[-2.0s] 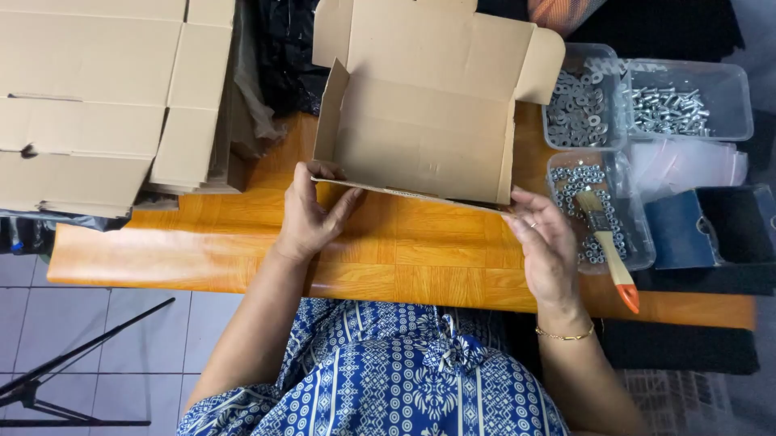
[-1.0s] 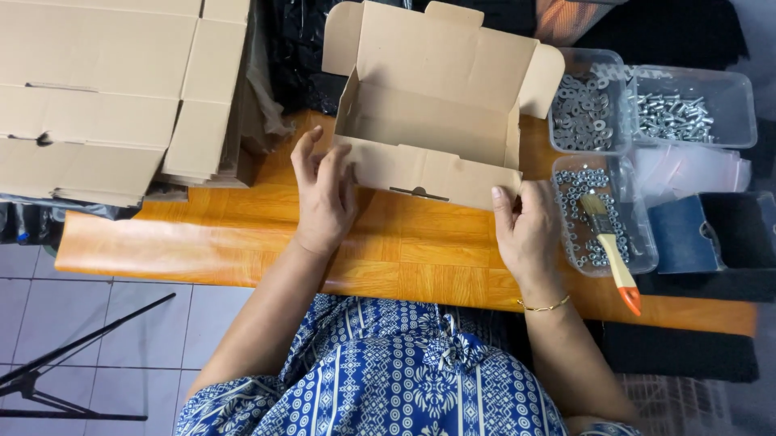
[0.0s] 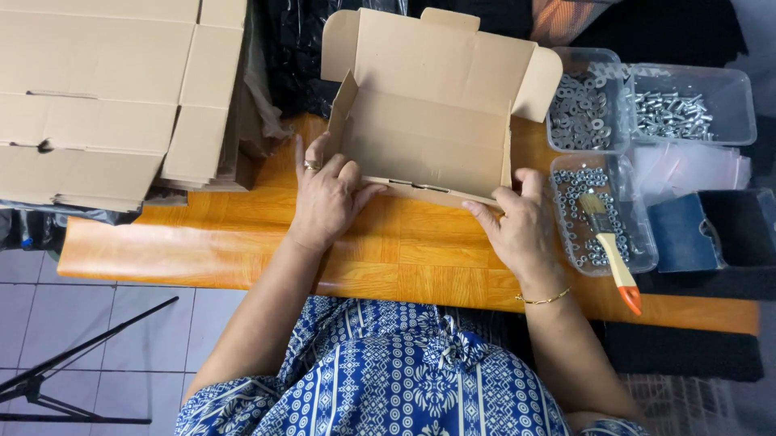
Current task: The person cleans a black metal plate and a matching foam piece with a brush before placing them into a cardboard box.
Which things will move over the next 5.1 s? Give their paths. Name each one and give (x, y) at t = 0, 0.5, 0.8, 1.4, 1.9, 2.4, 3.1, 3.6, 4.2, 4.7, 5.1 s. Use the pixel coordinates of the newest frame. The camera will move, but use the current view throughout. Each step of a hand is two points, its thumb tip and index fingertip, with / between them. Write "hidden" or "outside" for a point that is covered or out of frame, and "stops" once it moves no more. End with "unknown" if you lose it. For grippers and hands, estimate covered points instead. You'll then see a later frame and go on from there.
open cardboard box: (430, 115) (430, 112) (430, 112) (430, 111) (427, 110) (428, 111) (424, 111) (423, 100) (420, 106) (415, 95) (420, 107)
left hand: (388, 188)/(353, 182) (400, 208)/(393, 193) (404, 196)/(396, 191) (412, 196)/(405, 197) (411, 197)/(400, 197) (398, 196)/(394, 196) (401, 199)/(397, 194) (419, 163)/(407, 153) (426, 178)/(411, 128) (407, 101)/(398, 88) (366, 83)/(313, 46)
right hand: (470, 203)/(496, 203) (471, 212)/(494, 203) (454, 216)/(472, 182) (438, 206)/(440, 205) (427, 210)/(438, 201) (432, 209)/(438, 204) (451, 210)/(457, 204) (445, 199)/(456, 189) (446, 168)/(453, 146) outside outside

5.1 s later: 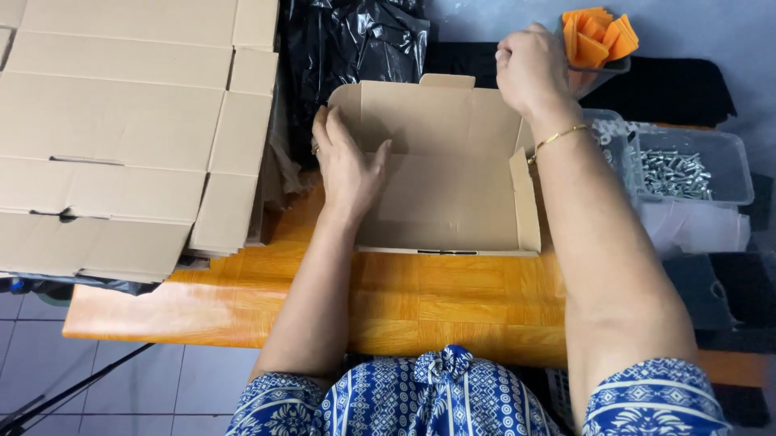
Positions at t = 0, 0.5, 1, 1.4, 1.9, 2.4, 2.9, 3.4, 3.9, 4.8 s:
open cardboard box: (440, 166) (437, 161) (440, 164) (441, 165) (443, 159) (441, 148) stops
black slotted metal plate: (473, 63) (472, 58) (470, 59) (474, 59) (530, 58) (618, 58) (493, 152) (439, 197) (431, 186) (425, 198)
left hand: (388, 143)/(338, 109) (378, 139)/(313, 106) (383, 146)/(316, 110) (357, 133)/(346, 126) (337, 129)/(333, 122) (358, 116)/(334, 101) (383, 132)/(397, 116) (392, 139)/(398, 139) (378, 126)/(394, 122) (389, 150)/(401, 136)
right hand: (505, 49)/(498, 52) (480, 83)/(497, 38) (483, 90)/(485, 36) (479, 86)/(501, 22) unknown

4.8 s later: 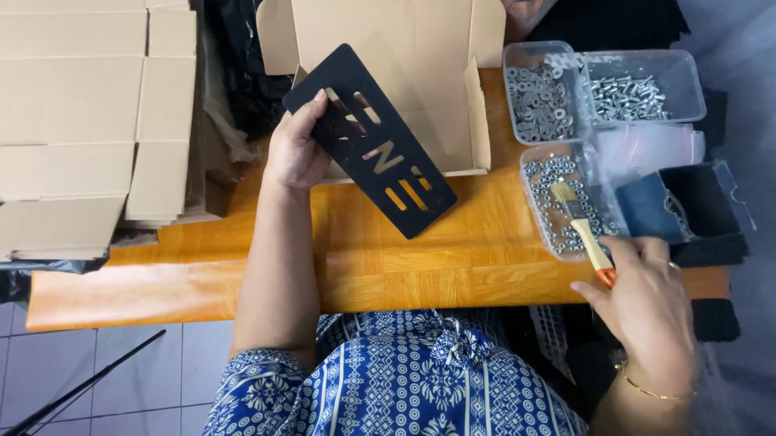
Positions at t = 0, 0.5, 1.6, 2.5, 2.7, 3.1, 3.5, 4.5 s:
black slotted metal plate: (375, 145) (366, 156) (359, 152) (362, 158) (356, 157) (355, 161) (359, 160) (351, 155)
orange-tipped paintbrush: (584, 234) (618, 203) (386, 91) (373, 108) (326, 147) (318, 125) (330, 114) (331, 132)
left hand: (323, 94)/(338, 80) (302, 91)/(338, 55) (262, 71)/(336, 43) (259, 72)/(349, 51) (252, 73)/(339, 52) (261, 73)/(346, 53) (263, 74)/(349, 52) (253, 53)/(332, 72)
right hand: (575, 286)/(601, 240) (638, 213)/(652, 205) (420, 123)/(419, 115) (401, 139)/(400, 130) (353, 173)/(355, 162) (353, 165)/(351, 154) (368, 159)/(363, 148) (356, 170)/(347, 150)

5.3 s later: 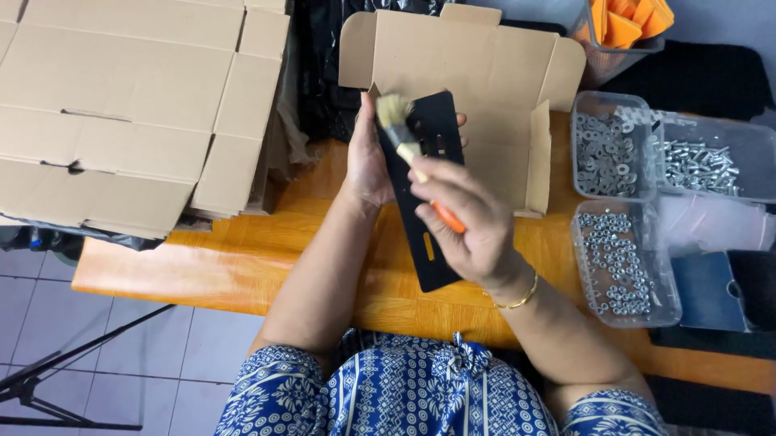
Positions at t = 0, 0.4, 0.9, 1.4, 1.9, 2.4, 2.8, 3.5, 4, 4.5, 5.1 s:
black slotted metal plate: (427, 190) (427, 187) (415, 176) (410, 178) stops
orange-tipped paintbrush: (417, 163) (415, 170) (467, 196) (504, 248) (516, 260) (508, 284) (492, 288) (480, 265) (494, 291) (489, 288) (490, 259)
left hand: (362, 81)/(440, 105) (351, 82)/(437, 100) (329, 88)/(416, 71) (322, 90)/(413, 65) (328, 96)/(414, 69) (329, 101)/(414, 68) (328, 104)/(410, 68) stops
right hand: (425, 203)/(416, 186) (426, 215)/(415, 205) (476, 242)/(472, 228) (516, 292)/(510, 279) (518, 292)/(514, 285) (510, 298)/(507, 290) (486, 300)/(488, 297) (486, 292)/(478, 279) (484, 311)/(482, 302) (479, 301)/(480, 292) (497, 289)/(492, 277)

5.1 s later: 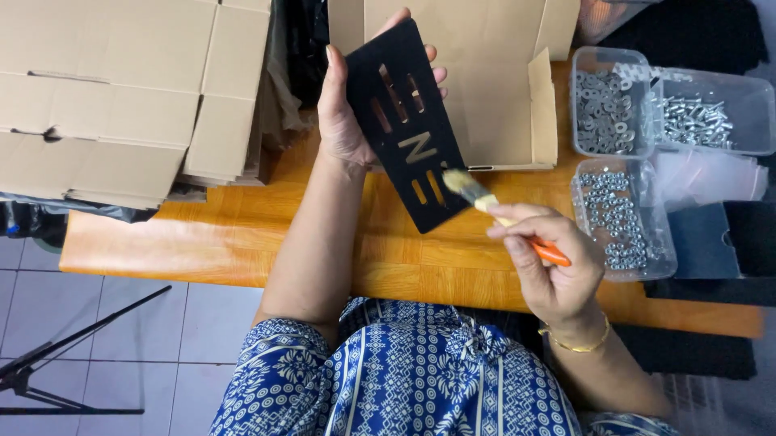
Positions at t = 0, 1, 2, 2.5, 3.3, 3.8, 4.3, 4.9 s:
black slotted metal plate: (410, 136) (411, 140) (414, 154) (413, 153) (405, 138) (406, 134) (410, 135) (417, 140)
orange-tipped paintbrush: (498, 213) (509, 253) (454, 151) (423, 161) (528, 243) (523, 245) (516, 255) (538, 213)
left hand: (328, 55)/(404, 20) (313, 43)/(398, 15) (330, 45)/(417, 27) (341, 43)/(423, 32) (312, 44)/(395, 14) (309, 43)/(391, 14) (304, 45)/(389, 15) (321, 45)/(403, 19)
right hand: (507, 242)/(501, 231) (497, 256)/(500, 253) (467, 196)/(462, 188) (439, 207)/(428, 194) (540, 248)/(529, 248) (534, 250)/(526, 254) (521, 252)/(507, 256) (522, 251)/(532, 241)

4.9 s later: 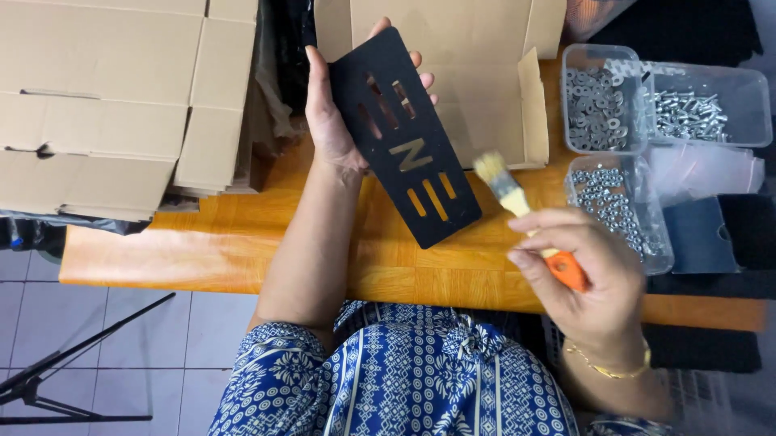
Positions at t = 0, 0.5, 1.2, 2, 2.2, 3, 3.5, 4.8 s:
orange-tipped paintbrush: (524, 214) (498, 162) (465, 132) (393, 177) (462, 185) (399, 123) (464, 81) (500, 216)
left hand: (306, 54)/(386, 25) (317, 53)/(402, 31) (313, 53)/(409, 35) (298, 55)/(399, 33) (316, 56)/(413, 39) (303, 56)/(400, 32) (315, 62)/(400, 41) (286, 53)/(355, 14)
right hand: (509, 252)/(518, 242) (489, 203)/(493, 197) (463, 169)/(465, 156) (402, 219)/(404, 213) (460, 208)/(461, 199) (417, 136)/(406, 117) (468, 108)/(459, 90) (503, 248)/(501, 235)

